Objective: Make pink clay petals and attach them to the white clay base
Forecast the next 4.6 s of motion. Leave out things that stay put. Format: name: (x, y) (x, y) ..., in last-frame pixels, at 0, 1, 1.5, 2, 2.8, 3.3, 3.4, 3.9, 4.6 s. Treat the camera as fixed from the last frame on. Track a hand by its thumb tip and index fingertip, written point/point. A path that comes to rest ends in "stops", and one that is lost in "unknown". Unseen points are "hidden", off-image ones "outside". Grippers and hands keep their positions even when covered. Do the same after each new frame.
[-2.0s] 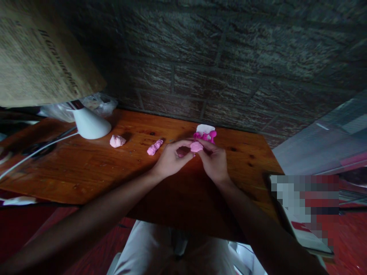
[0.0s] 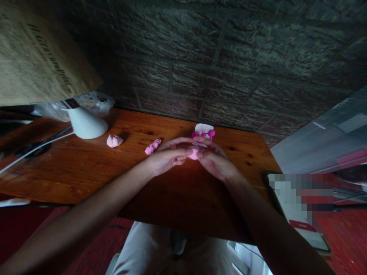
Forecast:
round light pink clay petal: (194, 154) (192, 155) (192, 155) (191, 155) (195, 153) (193, 150) (189, 143) (184, 128) (189, 129)
left hand: (193, 152)/(196, 141) (192, 153)/(196, 142) (194, 155)/(198, 143) (191, 162)/(192, 153) (190, 160)/(195, 141) (190, 156)/(192, 154) (186, 150)/(187, 148) (184, 134)/(183, 134) (188, 133)/(189, 135)
right hand: (196, 155)/(195, 136) (194, 160)/(194, 139) (191, 161)/(190, 138) (199, 156)/(195, 140) (198, 150)/(193, 152) (196, 147)/(193, 150) (197, 146)/(194, 151) (194, 152)/(192, 158) (193, 152)/(189, 156)

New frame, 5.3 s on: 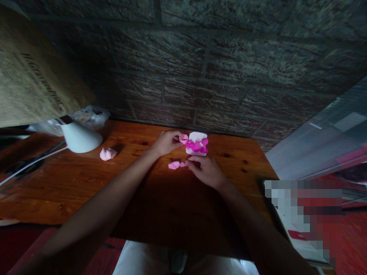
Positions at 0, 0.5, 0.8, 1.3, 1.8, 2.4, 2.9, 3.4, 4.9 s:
round light pink clay petal: (183, 139) (183, 139) (184, 139) (184, 139) (182, 138) (178, 134) (196, 165) (199, 177) (199, 178)
left hand: (183, 144)/(184, 142) (182, 144)/(185, 143) (182, 144)/(185, 145) (182, 144)/(184, 143) (183, 143)/(183, 143) (179, 138)/(177, 136) (195, 171)/(192, 171) (197, 188)/(200, 175) (197, 186)/(191, 185)
right hand: (187, 162)/(184, 166) (187, 162)/(184, 167) (187, 162)/(184, 167) (187, 162)/(184, 166) (187, 162)/(183, 166) (187, 160)/(185, 165) (210, 146)/(206, 148) (205, 172)/(202, 172) (195, 188)/(200, 181)

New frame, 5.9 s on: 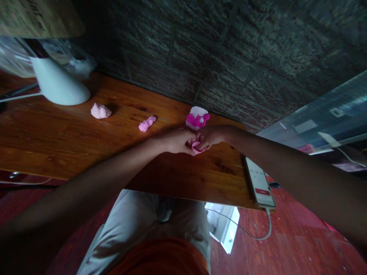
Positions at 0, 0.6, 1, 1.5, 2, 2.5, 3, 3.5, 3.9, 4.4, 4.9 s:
round light pink clay petal: (197, 147) (197, 148) (197, 149) (197, 147) (198, 145) (197, 128) (184, 100) (183, 113) stops
left hand: (195, 155)/(189, 151) (195, 154)/(191, 151) (196, 154)/(191, 151) (196, 154)/(189, 151) (195, 151)/(190, 148) (198, 136)/(199, 128) (185, 99)/(179, 106) (184, 115)/(185, 116) (183, 114)/(184, 115) (182, 117)/(184, 117) (183, 117)/(183, 119)
right hand: (194, 155)/(198, 150) (196, 156)/(199, 151) (194, 157)/(199, 150) (189, 154)/(198, 151) (200, 142)/(201, 144) (201, 125)/(202, 133) (195, 133)/(191, 136) stops

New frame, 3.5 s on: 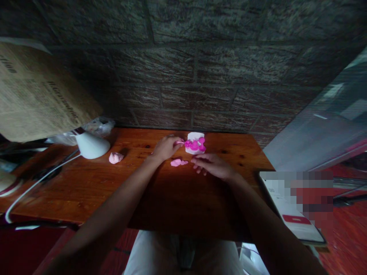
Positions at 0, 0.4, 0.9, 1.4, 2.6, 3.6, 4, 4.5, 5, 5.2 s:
flat oblong pink clay piece: (175, 163) (175, 163) (175, 163) (175, 163) (175, 163) (177, 158) (176, 159) (176, 158) (181, 158) (183, 159)
left hand: (182, 144)/(184, 144) (182, 143)/(183, 143) (181, 145)/(183, 145) (182, 146)/(183, 146) (171, 154)/(169, 150) (176, 163)/(183, 160) (179, 167)/(186, 159) (179, 161)/(182, 153) (185, 162)/(186, 159) (186, 164)/(188, 159)
right hand: (190, 161)/(191, 165) (192, 161)/(192, 165) (192, 161)/(192, 165) (191, 161)/(191, 164) (187, 164)/(186, 160) (190, 163)/(185, 162) (189, 162)/(186, 161) (192, 162)/(187, 162) (185, 161)/(182, 158) (186, 161)/(183, 160)

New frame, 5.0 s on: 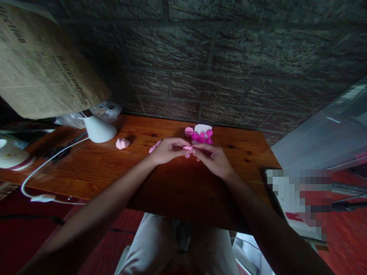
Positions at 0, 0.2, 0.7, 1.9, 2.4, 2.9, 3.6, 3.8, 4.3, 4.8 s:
flat oblong pink clay piece: (188, 148) (189, 150) (187, 152) (188, 149) (188, 149) (171, 137) (167, 139) (166, 139) stops
left hand: (191, 153)/(192, 150) (192, 155)/(194, 150) (190, 155)/(192, 154) (191, 154)/(195, 151) (192, 153)/(196, 151) (180, 140)/(179, 142) (174, 141)/(175, 138) (186, 148)/(188, 142) (194, 156)/(197, 147) (194, 153)/(197, 148)
right hand: (191, 151)/(188, 148) (193, 152)/(189, 150) (191, 152)/(188, 150) (193, 152)/(191, 149) (195, 150)/(195, 148) (208, 140)/(211, 137) (193, 152)/(192, 145) (192, 155)/(191, 150) (192, 150)/(188, 146) (193, 151)/(191, 143)

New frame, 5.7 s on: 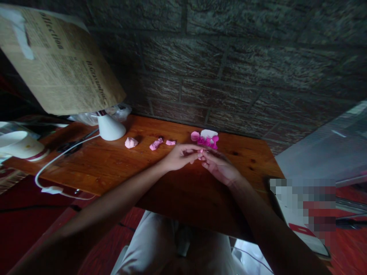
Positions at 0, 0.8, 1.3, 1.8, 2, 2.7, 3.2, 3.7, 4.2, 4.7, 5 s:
tiny pink clay bit: (201, 152) (204, 138) (202, 141) (207, 143) (206, 144) (205, 144) (203, 144) (205, 144) (203, 147) stops
left hand: (204, 157)/(206, 153) (201, 139)/(203, 143) (205, 139)/(204, 144) (207, 142)/(209, 144) (207, 143)/(206, 145) (206, 144)/(200, 148) (207, 143)/(202, 148) (208, 143)/(205, 147) (208, 144)/(205, 146) (206, 150)/(200, 149) (206, 149)/(202, 148)
right hand: (201, 153)/(200, 149) (208, 137)/(208, 141) (206, 142)/(200, 143) (205, 146)/(200, 146) (204, 146)/(199, 148) (201, 148)/(196, 152) (203, 148)/(198, 148) (203, 147)/(199, 150) (205, 146)/(199, 149) (205, 148)/(200, 150) (202, 149)/(198, 149)

